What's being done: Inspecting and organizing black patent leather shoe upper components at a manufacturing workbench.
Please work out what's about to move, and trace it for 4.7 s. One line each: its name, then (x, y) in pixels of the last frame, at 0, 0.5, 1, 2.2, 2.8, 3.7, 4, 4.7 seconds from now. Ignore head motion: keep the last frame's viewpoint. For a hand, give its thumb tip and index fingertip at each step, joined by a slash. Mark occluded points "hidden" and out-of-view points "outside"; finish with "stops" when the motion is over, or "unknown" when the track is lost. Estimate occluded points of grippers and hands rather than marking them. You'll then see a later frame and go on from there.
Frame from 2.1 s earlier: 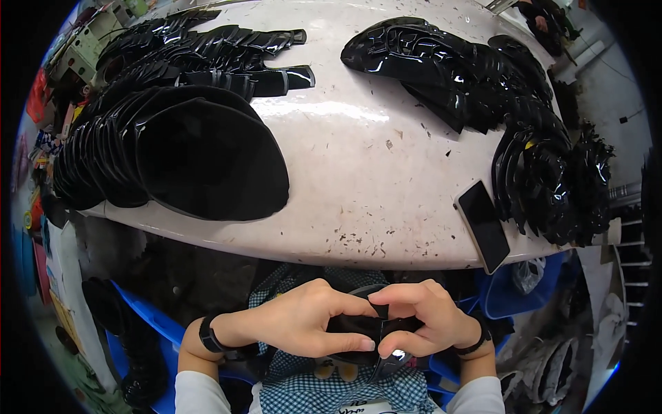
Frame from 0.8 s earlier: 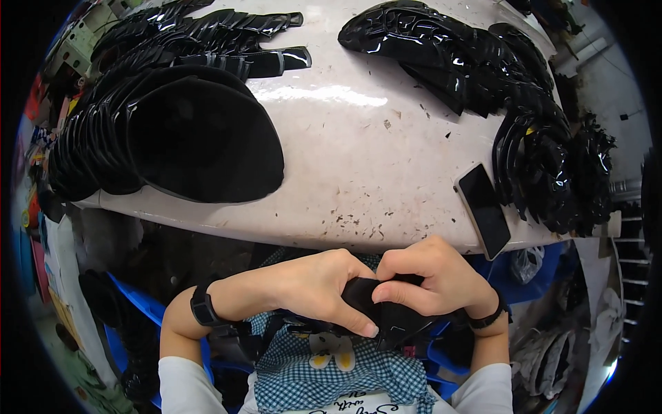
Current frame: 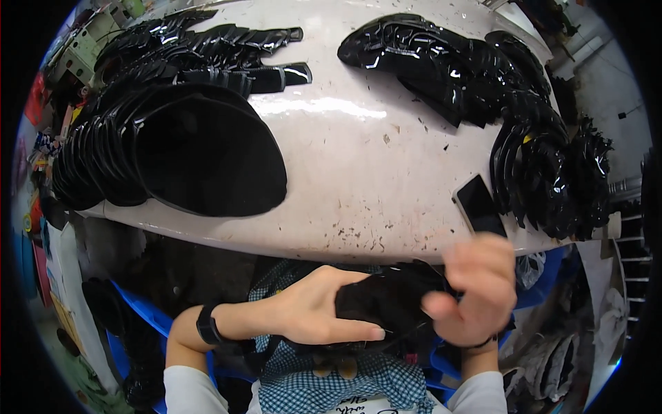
black patent shoe upper: (391, 300) (410, 278) (340, 228) (331, 224) (207, 187) (190, 137) hidden hidden
long nested stack of black shoe uppers: (160, 148) (160, 148) (160, 148) (160, 148) (160, 148) (128, 142) stops
left hand: (385, 336)/(387, 311) (389, 342)/(366, 318) (311, 272)/(325, 245) (287, 272)/(235, 234) (185, 188)/(176, 184) (103, 199)/(82, 192) (61, 203)/(75, 206) (60, 192)/(63, 177)
right hand: (413, 298)/(441, 271) (387, 333)/(379, 309) (345, 351)/(368, 278) (386, 265)/(370, 232) (226, 161)/(212, 144) (143, 140)/(172, 115) (216, 88)/(192, 105) (192, 113)/(191, 126)

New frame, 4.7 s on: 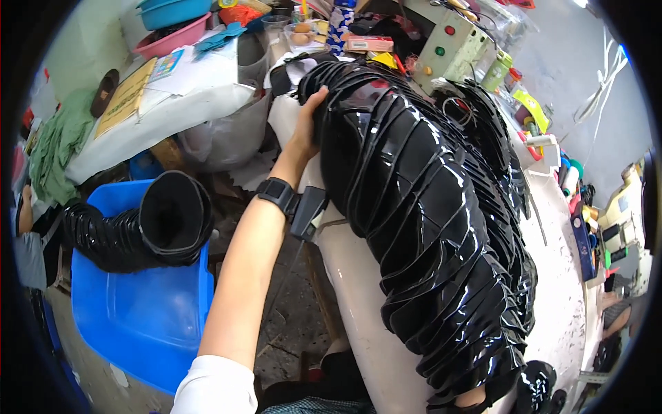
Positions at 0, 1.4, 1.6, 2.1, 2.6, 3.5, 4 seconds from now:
long nested stack of black shoe uppers: (424, 223) (122, 308) (134, 287) (123, 292) (113, 300) (207, 393) (207, 393)
left hand: (323, 89)/(344, 89) (56, 303)/(56, 286) (81, 292)/(90, 284) (90, 301)/(87, 302) (181, 328)/(179, 314) outside outside
right hand: (487, 332)/(463, 310) (152, 289)/(169, 275) (172, 281)/(189, 271) (168, 280)/(180, 273) (198, 359)/(201, 348) (516, 408)/(504, 403) (532, 397)/(518, 405)

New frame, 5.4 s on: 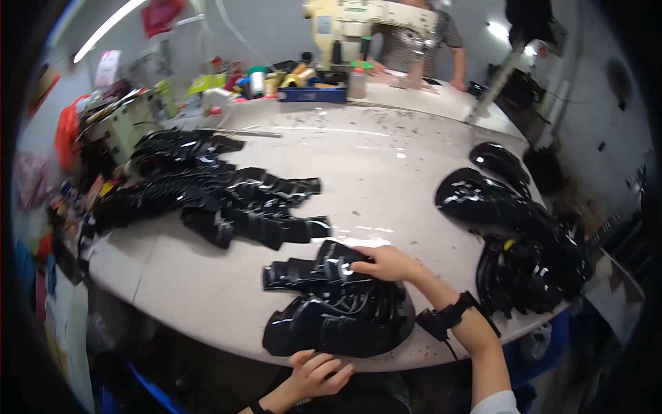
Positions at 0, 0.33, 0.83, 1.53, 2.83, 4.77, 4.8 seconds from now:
stack of flat black patent uppers: (341, 302) (367, 303) (365, 307) (339, 304) stops
curved black patent strips: (491, 282) (491, 282) (489, 267) (359, 390) outside (387, 388) (387, 388)
black patent shoe upper: (362, 321) (380, 322) (382, 323) (375, 331) (374, 323) stops
left hand: (349, 375)/(352, 369) (346, 365)/(347, 356) (343, 367)/(344, 355) (368, 398)/(358, 361) outside/(345, 412) (349, 372)/(352, 373) (349, 372)/(351, 372)
right hand: (352, 267)/(354, 252) (434, 275)/(441, 264) (491, 282)/(495, 280) outside/(371, 413) (372, 281)/(377, 263) (369, 391)/(385, 377) (370, 389)/(385, 379)

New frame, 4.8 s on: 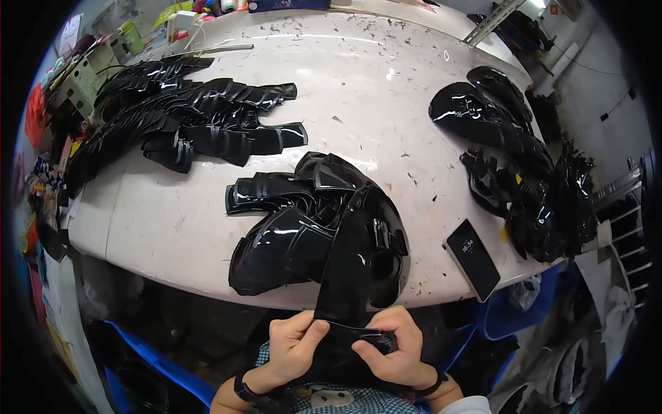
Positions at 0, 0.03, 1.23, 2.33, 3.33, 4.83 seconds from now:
black patent shoe upper: (357, 259) (355, 259) (370, 273) (360, 298) (316, 363) (337, 364)
left hand: (329, 318)/(332, 318) (328, 318)/(331, 316) (350, 362)/(355, 317) (329, 372)/(345, 355) outside (307, 350)/(301, 326)
right hand: (354, 343)/(372, 326) (354, 340)/(372, 327) (358, 349)/(366, 328) (353, 374)/(363, 356) (336, 391)/(339, 378) (403, 375)/(382, 368)

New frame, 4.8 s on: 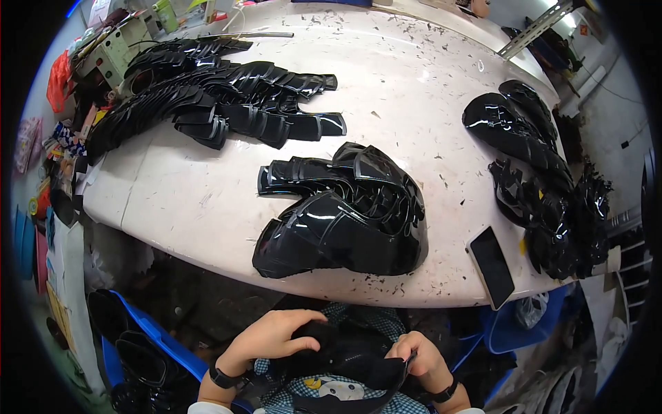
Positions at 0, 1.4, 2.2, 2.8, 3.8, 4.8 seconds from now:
black patent shoe upper: (352, 357) (365, 364) (379, 346) (388, 340) (386, 291) (381, 323)
left hand: (323, 340)/(320, 316) (360, 368)/(364, 352) (368, 362)/(363, 350) (370, 357)/(376, 335) (350, 322)/(365, 315) (341, 302)/(324, 271)
right hand: (416, 374)/(395, 365) (367, 361)/(366, 347) (374, 336)/(381, 327) (425, 337)/(442, 330) (372, 358)/(400, 332) (421, 353)/(411, 343)

